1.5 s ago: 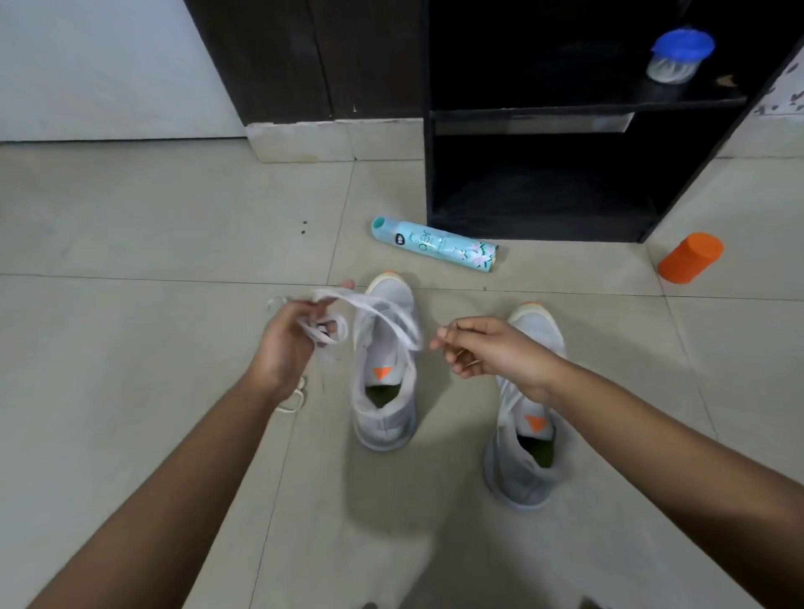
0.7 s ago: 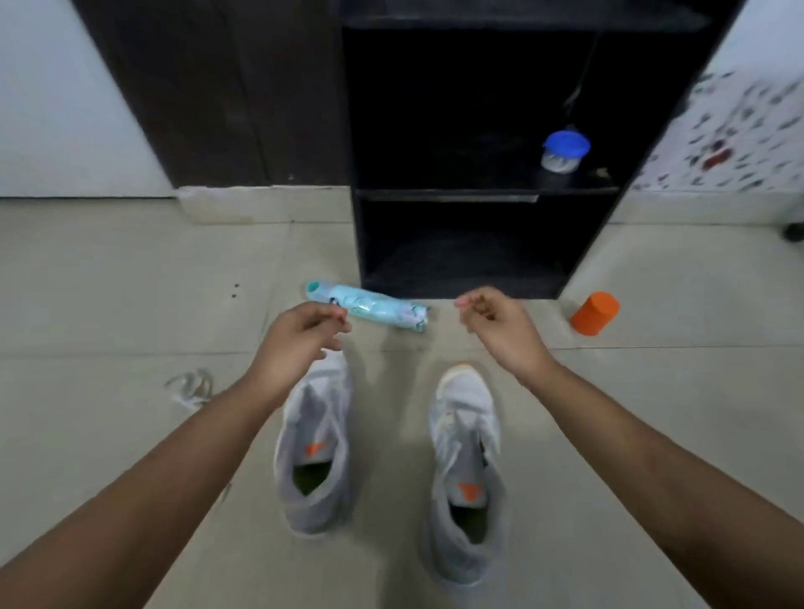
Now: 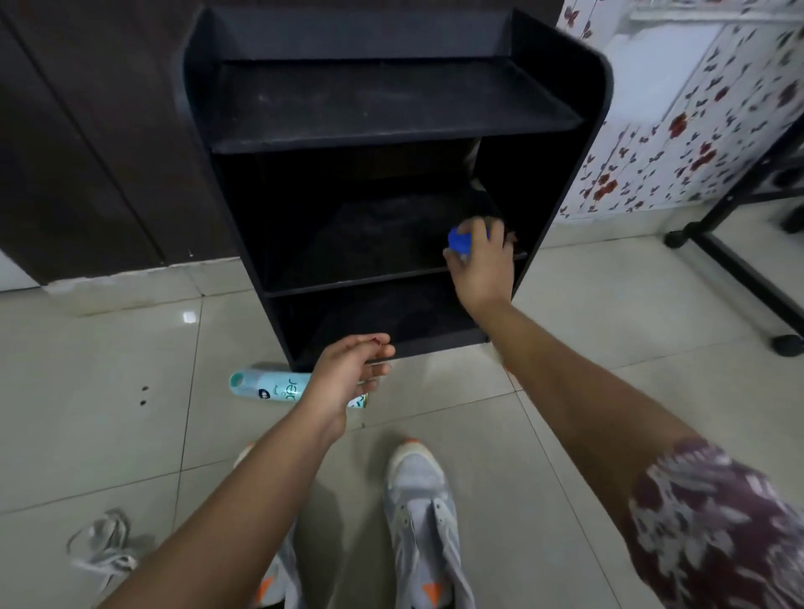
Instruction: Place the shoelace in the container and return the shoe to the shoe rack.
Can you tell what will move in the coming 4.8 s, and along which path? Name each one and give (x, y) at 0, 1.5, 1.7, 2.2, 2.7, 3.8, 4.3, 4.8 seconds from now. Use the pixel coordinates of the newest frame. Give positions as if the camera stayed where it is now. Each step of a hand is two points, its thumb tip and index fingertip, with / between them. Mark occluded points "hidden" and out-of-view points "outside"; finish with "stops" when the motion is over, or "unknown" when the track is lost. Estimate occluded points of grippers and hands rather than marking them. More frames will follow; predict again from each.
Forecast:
small clear plastic container: (462, 255) (538, 386) (501, 408) (510, 548) (507, 597) (544, 522) (543, 512) (543, 512)
round blue lid: (461, 240) (589, 347) (579, 422) (581, 534) stops
round white shoelace: hidden (506, 400) (481, 419) (493, 535) (493, 560) (545, 551) outside (520, 582)
round white shoelace: hidden (506, 400) (481, 419) (493, 535) (493, 560) (545, 551) outside (520, 582)
left hand: (378, 346)/(390, 339) (492, 344)/(543, 361) (460, 372)/(504, 386) (489, 520)/(515, 526) (488, 568)/(516, 563) outside outside outside
right hand: (450, 251)/(463, 233) (624, 321)/(593, 333) (608, 412)/(590, 415) (598, 550)/(593, 551) outside/(526, 581) (562, 529)/(567, 548) outside (550, 602)/(544, 591)

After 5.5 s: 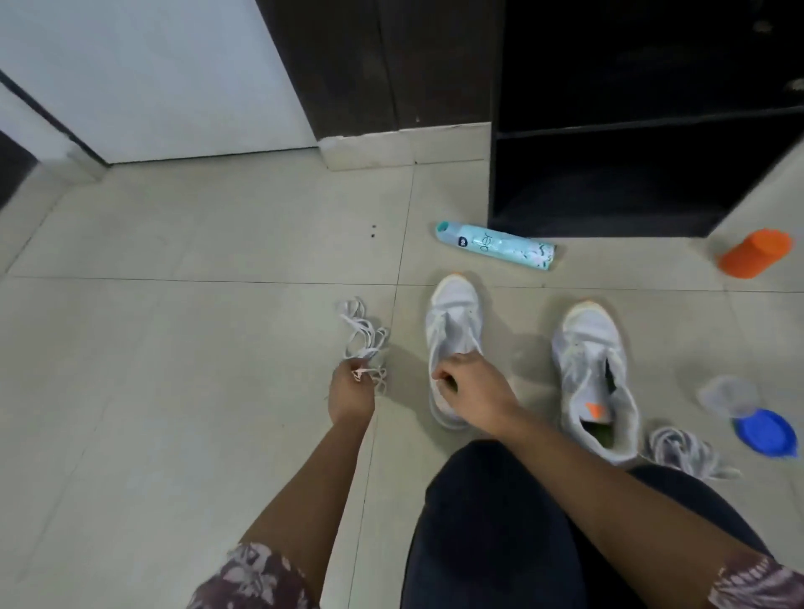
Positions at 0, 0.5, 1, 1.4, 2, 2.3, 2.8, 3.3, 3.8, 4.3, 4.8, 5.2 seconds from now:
small clear plastic container: (729, 397) (729, 397) (729, 397) (729, 397) (729, 397) (729, 397) (729, 397) (728, 400) (728, 402) (727, 405) (662, 412) (675, 442)
bunch of flat white shoelaces: (364, 348) (359, 354) (459, 322) (593, 381) (803, 361) (696, 367) (687, 397) outside (729, 399) (712, 396) (672, 421) (724, 400)
left hand: (361, 373)/(362, 365) (373, 351)/(362, 348) (473, 320)/(479, 308) (609, 386)/(613, 388) (646, 408)/(710, 439) (683, 378)/(759, 410) (721, 372)/(728, 402) (782, 439)/(762, 459) (725, 414)/(744, 406) (642, 396)/(666, 393) (679, 382)/(686, 409) (703, 420)/(713, 426)
right hand: (443, 377)/(438, 380) (458, 346)/(448, 350) (426, 371)/(430, 310) (646, 366)/(596, 358) outside (748, 373)/(758, 394) (680, 408)/(670, 394) outside (751, 416)/(748, 388) (723, 406)/(736, 403) (680, 431)/(695, 424) (781, 387)/(723, 378)

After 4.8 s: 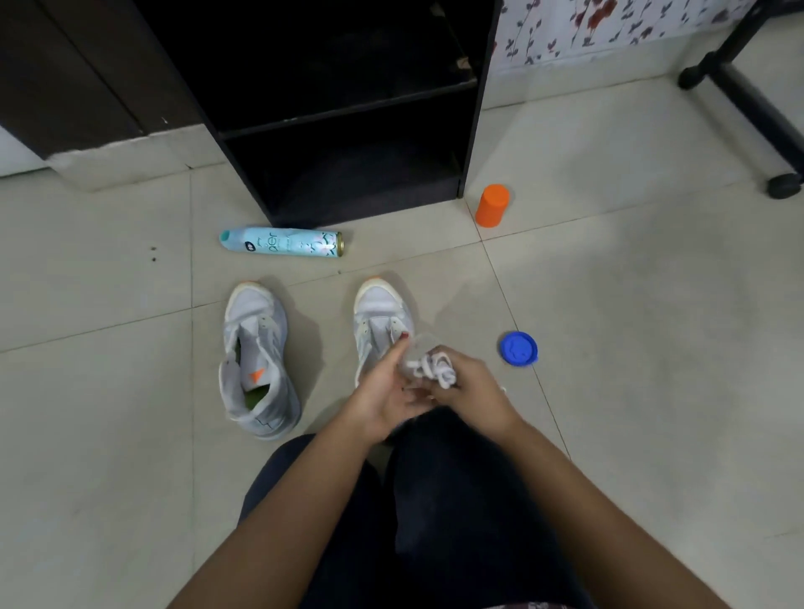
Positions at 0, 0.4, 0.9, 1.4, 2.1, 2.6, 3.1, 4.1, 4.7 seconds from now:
small clear plastic container: (416, 368) (415, 398) (394, 421) (403, 417) (425, 389) (424, 393) (404, 420) (382, 383) (415, 86)
round blue lid: (518, 349) (518, 349) (518, 349) (518, 349) (516, 347) (428, 384) (410, 414) (383, 374) (416, 66)
bunch of flat white shoelaces: (435, 369) (445, 352) (399, 402) (404, 403) (425, 390) hidden hidden hidden hidden
left hand: (414, 340)/(433, 359) (409, 375)/(432, 372) (400, 397)/(417, 388) (406, 401)/(430, 389) (429, 376)/(435, 380) (424, 378)/(435, 371) (397, 382)/(433, 387) (357, 328)/(381, 364) (348, 140)/(353, 140)
right hand: (420, 382)/(424, 374) (433, 335)/(407, 337) (380, 429)/(380, 389) (404, 399)/(411, 390) (505, 360)/(513, 327) (417, 411)/(435, 400) (398, 437)/(411, 412) (388, 347)/(381, 351) (393, 84)/(431, 61)

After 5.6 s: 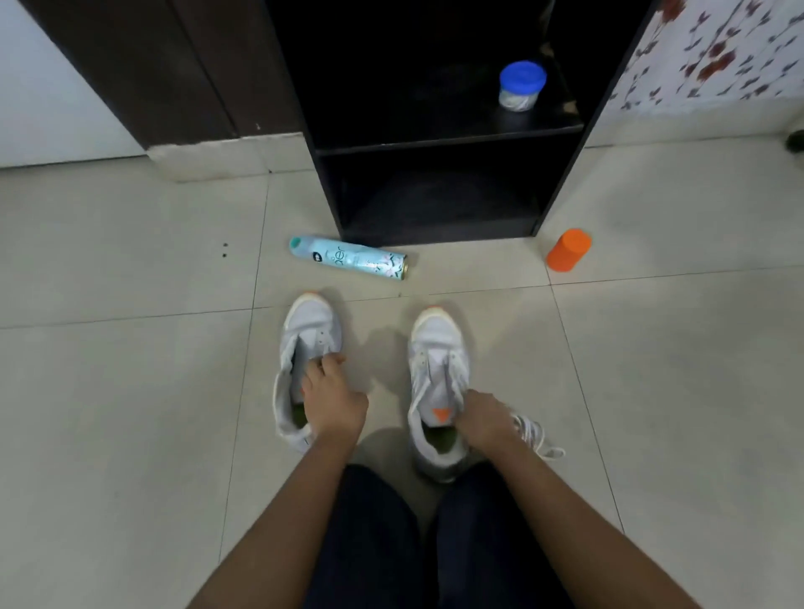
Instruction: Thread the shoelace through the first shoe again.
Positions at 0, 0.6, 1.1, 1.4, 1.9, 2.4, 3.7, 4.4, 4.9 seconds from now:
white sneaker with orange tongue logo: (308, 364) (362, 366) (370, 380) (370, 380) (370, 380) (370, 380) (370, 380) (388, 383) (402, 436)
white sneaker with orange tongue logo: (438, 393) (459, 361) (459, 361) (459, 361) (459, 361) (459, 361) (468, 361) (545, 385) (570, 488)
round white shoelace: (533, 436) (511, 435) (551, 448) (613, 477) (518, 455) (486, 483) (405, 423) (414, 406) (414, 572)
round white shoelace: (533, 436) (511, 435) (534, 459) (582, 573) (476, 589) (551, 462) (620, 435) stops
left hand: (357, 396)/(337, 365) (397, 403)/(394, 387) (531, 398)/(539, 359) (578, 439)/(594, 471) (510, 401)/(529, 446) (506, 519)/(501, 450) (405, 414)/(420, 412) (415, 419)/(406, 412) (379, 513)/(400, 536)
right hand: (450, 409)/(462, 411) (517, 427)/(536, 429) (570, 400)/(548, 396) (717, 410)/(680, 430) (475, 496)/(477, 435) (504, 488)/(509, 517) (476, 366)/(489, 373) (515, 422)/(502, 389) (413, 524)/(407, 524)

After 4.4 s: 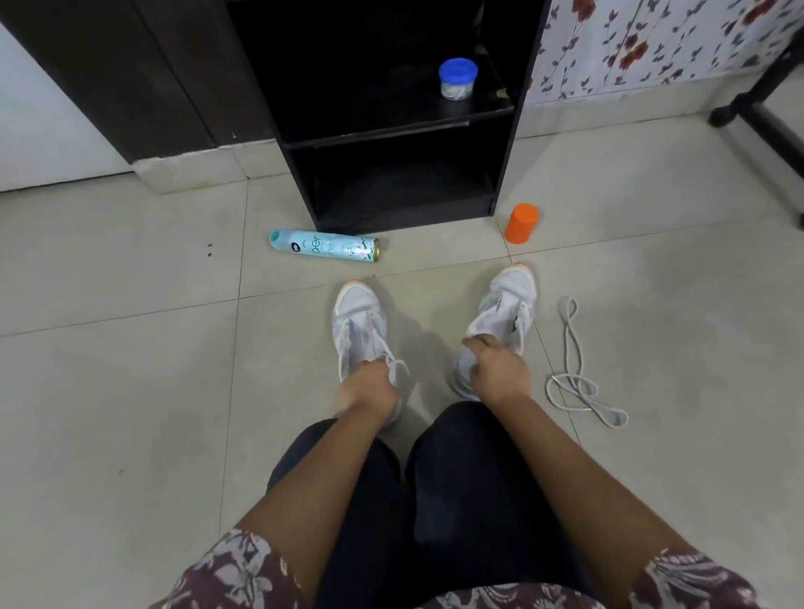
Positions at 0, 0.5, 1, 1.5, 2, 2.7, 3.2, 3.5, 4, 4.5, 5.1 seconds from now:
white sneaker with orange tongue logo: (364, 345) (363, 408) stops
round white shoelace: (388, 360) (385, 467) (339, 519) (344, 495) (364, 501) (360, 539) (355, 542) (359, 535) (374, 494) (427, 397) (464, 379)
left hand: (390, 372)/(382, 370) (353, 427)/(371, 442) (306, 482)/(284, 467) (386, 448)/(387, 447) (383, 429)/(401, 431) (395, 460)/(408, 464) (385, 458)/(399, 458) (387, 458)/(399, 461) (403, 429)/(406, 479) (346, 353)/(347, 395) (352, 327)/(363, 337)
right hand: (478, 366)/(466, 341) (382, 431)/(379, 439) (379, 454)/(367, 466) (456, 425)/(442, 434) (405, 439)/(400, 438) (408, 462)/(393, 446) (392, 473)/(382, 450) (395, 463)/(385, 439) (442, 413)/(445, 417) (497, 387)/(491, 369) (479, 336)/(471, 360)

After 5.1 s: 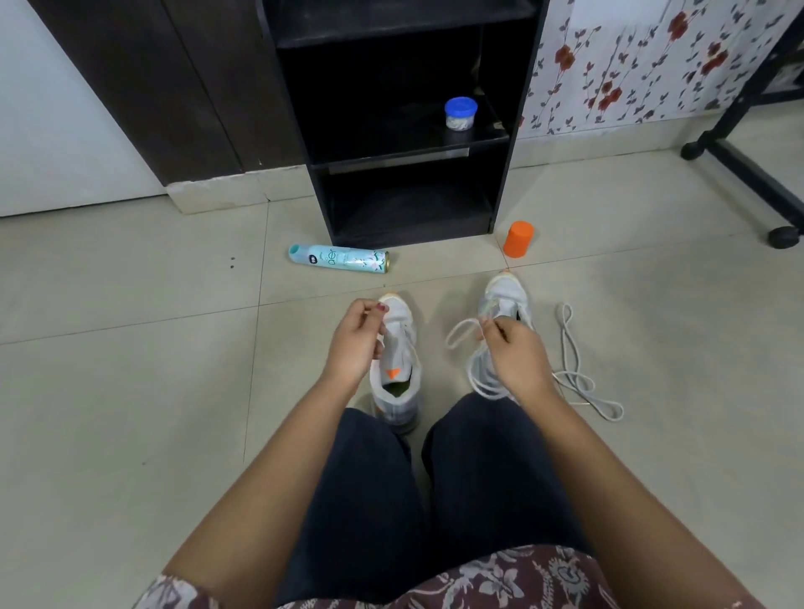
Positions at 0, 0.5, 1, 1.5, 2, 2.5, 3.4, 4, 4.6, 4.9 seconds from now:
white sneaker with orange tongue logo: (396, 363) (398, 349) (406, 351) (403, 347) (404, 346) (404, 348) (395, 345) stops
round white shoelace: (474, 355) (452, 344) (441, 350) (434, 362) (444, 369) (440, 368) (441, 361) (439, 361) (447, 345) (446, 342)
left hand: (376, 309)/(385, 318) (420, 393)/(416, 389) (407, 338)/(411, 339) (413, 343)/(415, 339) (413, 343)/(417, 338) (407, 342)/(412, 347) (390, 351)/(388, 347) (393, 353)/(390, 349) (388, 341)/(391, 342) (386, 342)/(390, 340)
right hand: (486, 316)/(479, 339) (450, 368)/(442, 363) (433, 337)/(428, 338) (425, 334)/(419, 333) (424, 334)/(421, 330) (420, 324)/(416, 323) (391, 331)/(391, 334) (394, 337)/(389, 342) (400, 343)/(400, 347) (399, 340)/(397, 347)

